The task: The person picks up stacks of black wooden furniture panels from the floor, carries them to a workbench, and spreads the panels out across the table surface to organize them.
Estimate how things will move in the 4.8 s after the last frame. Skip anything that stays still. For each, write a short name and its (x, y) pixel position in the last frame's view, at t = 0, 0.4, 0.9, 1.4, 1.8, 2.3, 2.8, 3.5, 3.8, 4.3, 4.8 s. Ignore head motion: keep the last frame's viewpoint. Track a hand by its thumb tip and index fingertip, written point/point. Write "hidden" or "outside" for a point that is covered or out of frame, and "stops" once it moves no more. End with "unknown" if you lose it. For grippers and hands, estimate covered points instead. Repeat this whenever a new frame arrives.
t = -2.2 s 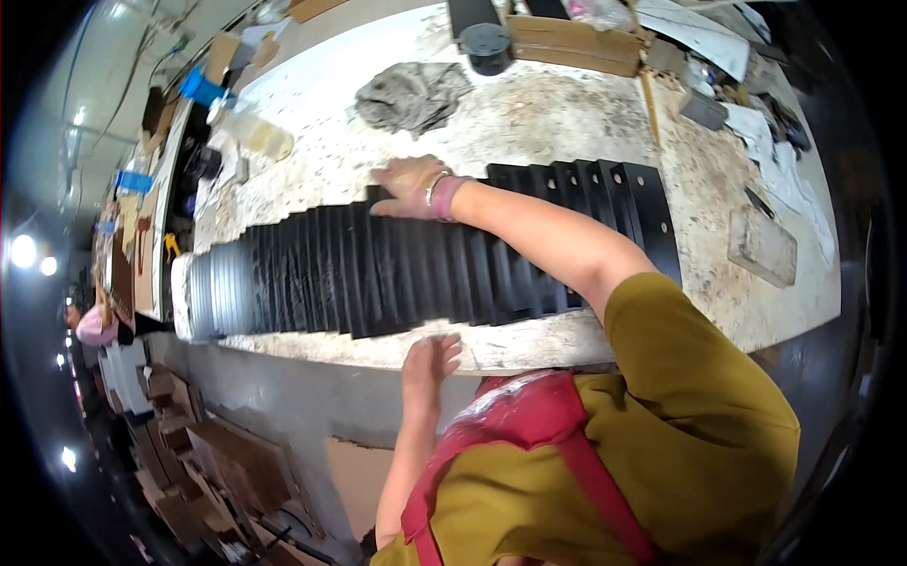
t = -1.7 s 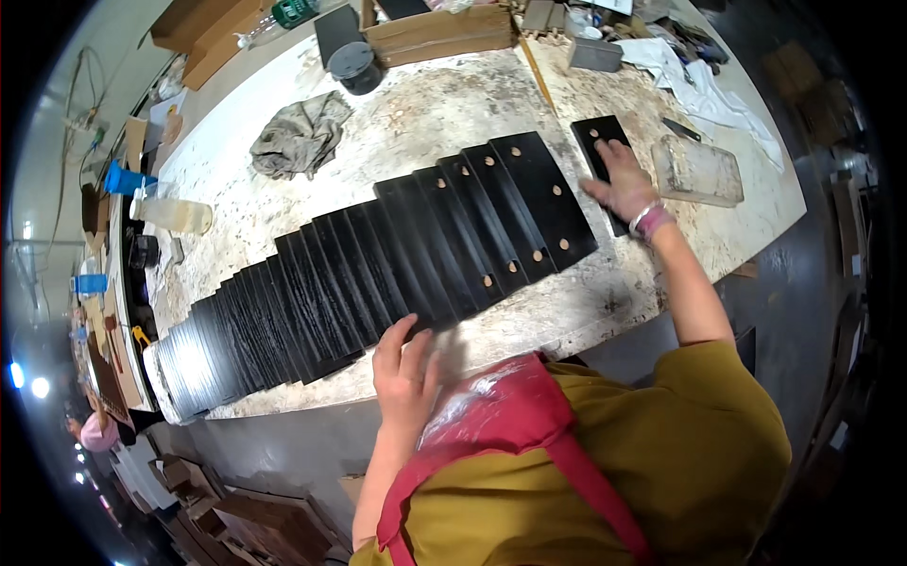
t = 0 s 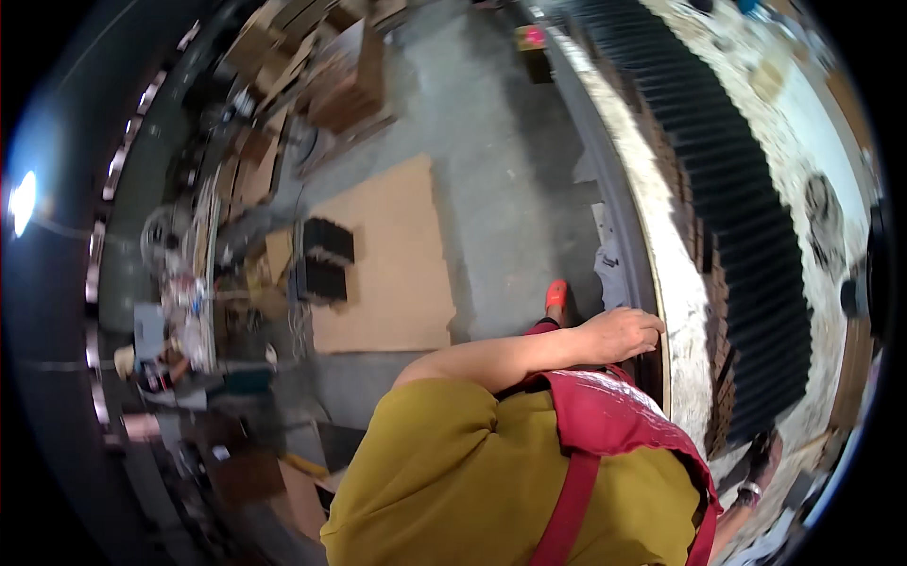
left hand: (649, 353)/(648, 343) (539, 335)/(539, 326) (416, 385)/(415, 374) (388, 414)/(390, 415) (403, 362)/(407, 363) (397, 246)/(399, 251) (374, 185)/(377, 190) (354, 135)/(358, 141) (337, 140)/(341, 147) (353, 153)/(358, 157) (317, 178)/(325, 182)
right hand: (762, 441)/(768, 432) (797, 422)/(793, 419) (725, 252)/(731, 225) (503, 299)/(518, 280) (492, 223)/(504, 215) (471, 133)/(476, 129) (499, 58)/(507, 66) (436, 45)/(440, 48) (403, 42)/(409, 44) (322, 87)/(327, 88) (294, 121)/(299, 121)

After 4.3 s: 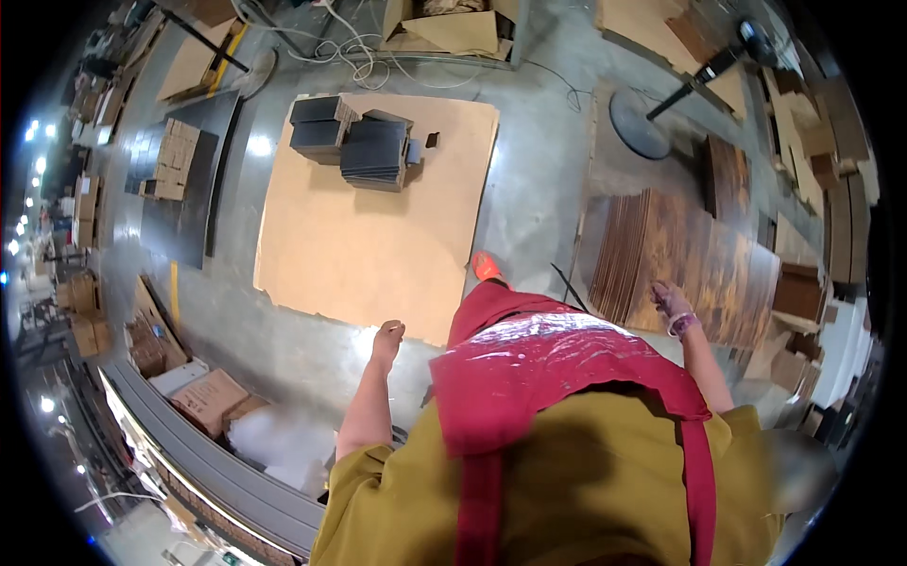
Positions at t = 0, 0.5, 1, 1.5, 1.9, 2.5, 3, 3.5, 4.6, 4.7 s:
small stack of black panels with a smudged top: hidden (382, 121) (382, 121) (382, 121) (382, 121) (382, 121) (378, 126) (380, 120) (410, 104) (409, 104)
left hand: (400, 326)/(398, 324) (384, 247)/(384, 249) (478, 236)/(470, 239) (428, 240)/(425, 243) (434, 201)/(424, 215) (425, 129)/(425, 141) (404, 139)/(409, 141) (404, 117)/(396, 138) (414, 111)/(422, 119) (412, 113)/(422, 120)
right hand: (651, 289)/(647, 289) (633, 179)/(634, 182) (569, 60)/(569, 67) (512, 51)/(509, 53) (459, 114)/(452, 114) (389, 112)/(394, 111) (382, 119)/(384, 123) (387, 120)/(383, 126) (427, 101)/(430, 108) (426, 100)/(428, 108)

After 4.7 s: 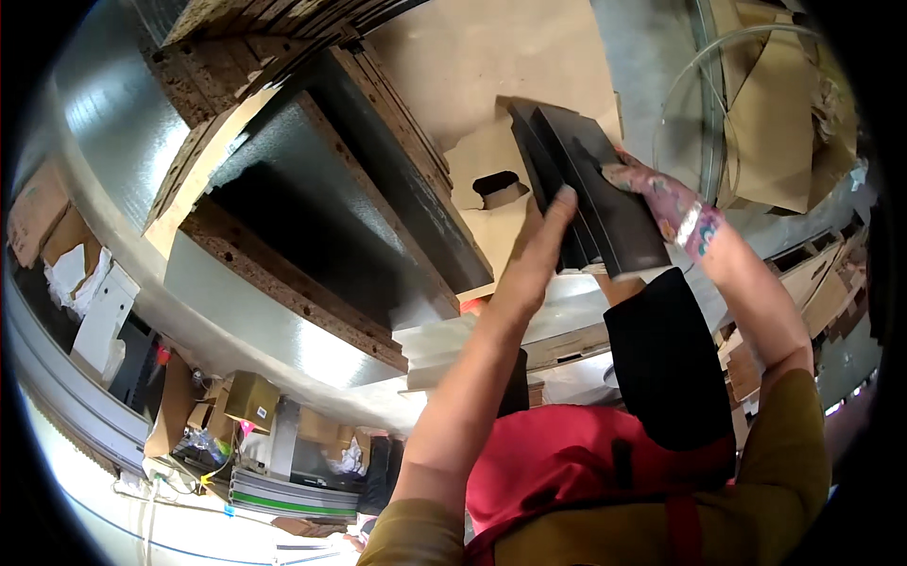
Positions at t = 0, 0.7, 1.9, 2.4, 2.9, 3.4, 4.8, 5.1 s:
small stack of black panels with a smudged top: (592, 187) (574, 185) (634, 139) (348, 389) (333, 330) (334, 322) (322, 311) (316, 341)
thick stack of black panels: (286, 304) (286, 304) (286, 304) (286, 282) (289, 266) (289, 267) (283, 265) (281, 270)
left hand: (561, 192)/(550, 181) (527, 166)/(549, 177) (623, 219)/(525, 133) (282, 310)/(225, 280) (283, 300)/(259, 263) (296, 295)/(251, 266) (261, 316)/(257, 248) (269, 319)/(255, 243)
right hand: (616, 173)/(593, 168) (592, 146)/(576, 151) (643, 175)/(637, 126) (515, 355)/(499, 181) (408, 268)/(433, 120) (417, 286)/(438, 129) (407, 264)/(424, 115) (387, 293)/(427, 135)

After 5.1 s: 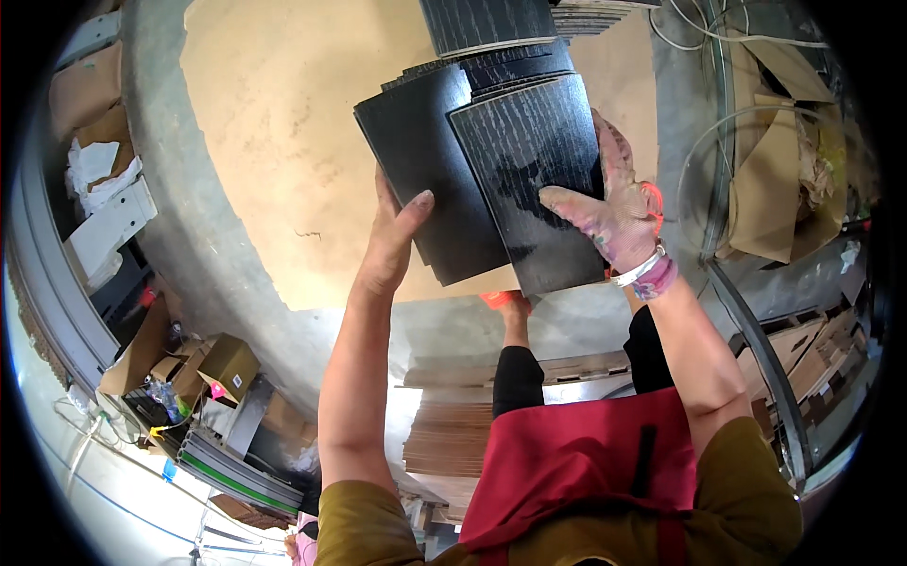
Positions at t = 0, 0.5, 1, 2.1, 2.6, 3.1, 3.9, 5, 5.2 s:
small stack of black panels with a smudged top: (536, 184) (533, 178) (530, 194) (527, 289) (533, 291) (387, 274) (372, 256) (382, 237) (395, 234)
thick stack of black panels: (428, 177) (425, 178) (416, 183) (471, 298) (480, 301) (358, 328) (355, 282) (346, 257) (360, 257)
left hand: (428, 198)/(400, 154) (421, 198)/(408, 159) (420, 212)/(411, 175) (451, 289)/(472, 302) (459, 289)/(480, 300) (357, 350)/(359, 327) (380, 289)/(355, 285) (320, 268)/(328, 253) (333, 270)/(345, 254)
right hand: (545, 197)/(590, 115) (534, 197)/(590, 115) (567, 188)/(567, 137) (528, 268)/(523, 280) (535, 262)/(525, 268) (404, 294)/(392, 224) (394, 269)/(364, 221) (369, 230)/(361, 198) (388, 229)/(381, 191)

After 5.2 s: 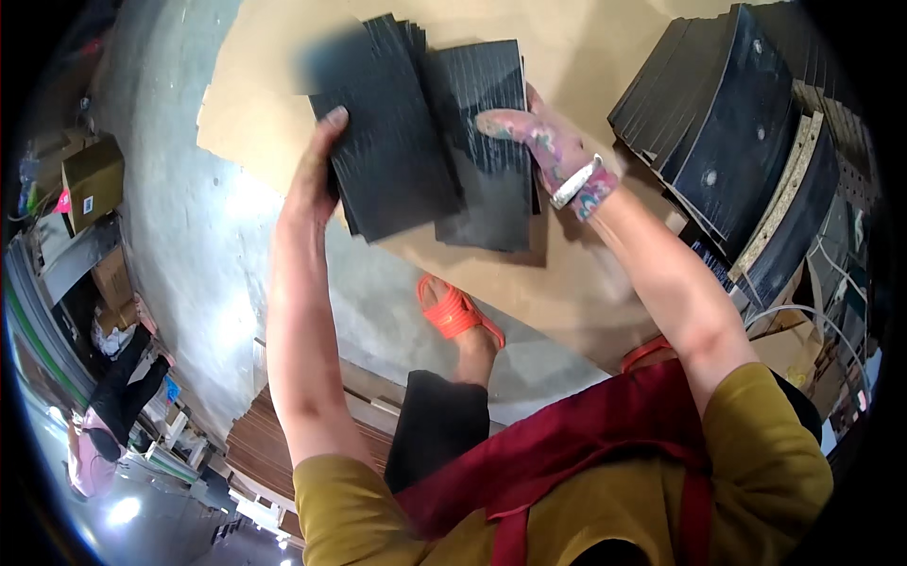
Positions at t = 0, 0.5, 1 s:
small stack of black panels with a smudged top: (483, 146) (522, 298) outside
thick stack of black panels: (385, 134) (378, 298) outside
left hand: (340, 114)/(359, 115) (332, 321)/(353, 279) outside/(312, 549)
right hand: (502, 129)/(509, 81) (577, 287)/(531, 277) outside

